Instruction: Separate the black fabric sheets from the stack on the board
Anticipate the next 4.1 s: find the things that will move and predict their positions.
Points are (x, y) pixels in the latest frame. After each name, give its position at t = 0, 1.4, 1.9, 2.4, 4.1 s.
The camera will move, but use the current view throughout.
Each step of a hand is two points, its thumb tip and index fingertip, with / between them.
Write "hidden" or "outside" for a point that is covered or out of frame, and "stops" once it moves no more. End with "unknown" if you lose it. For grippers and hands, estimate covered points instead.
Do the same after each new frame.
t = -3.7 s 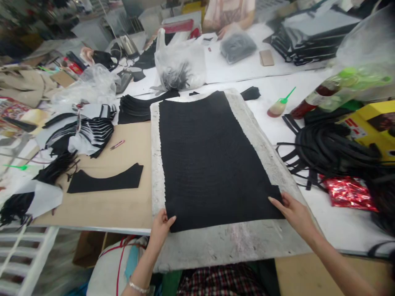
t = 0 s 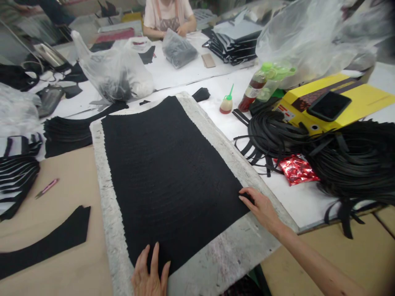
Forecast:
curved black fabric piece: (40, 250) (40, 250) (47, 245) (56, 241) hidden
left hand: (161, 258)/(156, 244) (141, 257)/(140, 247) (67, 235)/(63, 235) (65, 229)/(69, 230) unknown

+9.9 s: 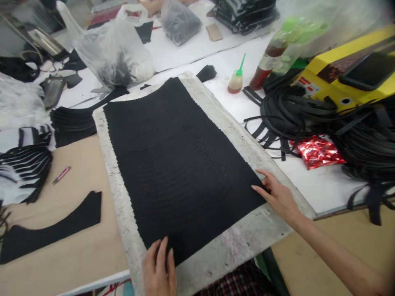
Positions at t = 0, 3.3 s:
curved black fabric piece: (52, 234) outside
left hand: (166, 252)/(161, 240) (73, 214)/(81, 212)
right hand: (253, 184)/(255, 172) (90, 231)/(100, 223)

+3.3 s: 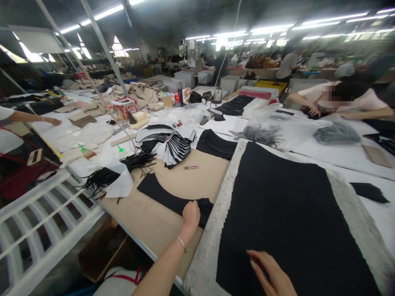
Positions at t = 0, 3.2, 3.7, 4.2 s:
curved black fabric piece: (172, 201) outside outside outside
left hand: (198, 206)/(198, 208) (209, 262)/(202, 249) (215, 268)/(225, 247) (214, 261)/(215, 260)
right hand: (247, 256)/(239, 249) outside outside outside

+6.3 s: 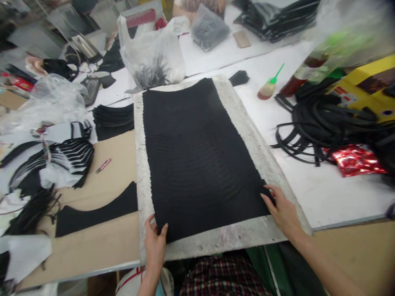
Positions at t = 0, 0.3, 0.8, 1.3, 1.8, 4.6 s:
right hand: (263, 196)/(264, 188) (261, 196)/(261, 193) (259, 198)/(260, 194) (262, 198)/(260, 194) (263, 197)/(261, 193) (156, 212)/(148, 211)

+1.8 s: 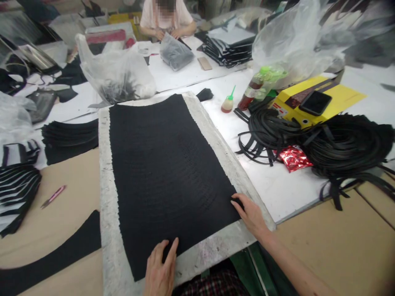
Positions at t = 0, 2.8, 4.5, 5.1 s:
curved black fabric piece: (52, 263) (55, 259) hidden outside
left hand: (167, 256)/(174, 240) (67, 231)/(71, 232) unknown
right hand: (233, 202)/(232, 198) (120, 243)/(110, 245) (44, 264)/(59, 248) outside/(62, 287)

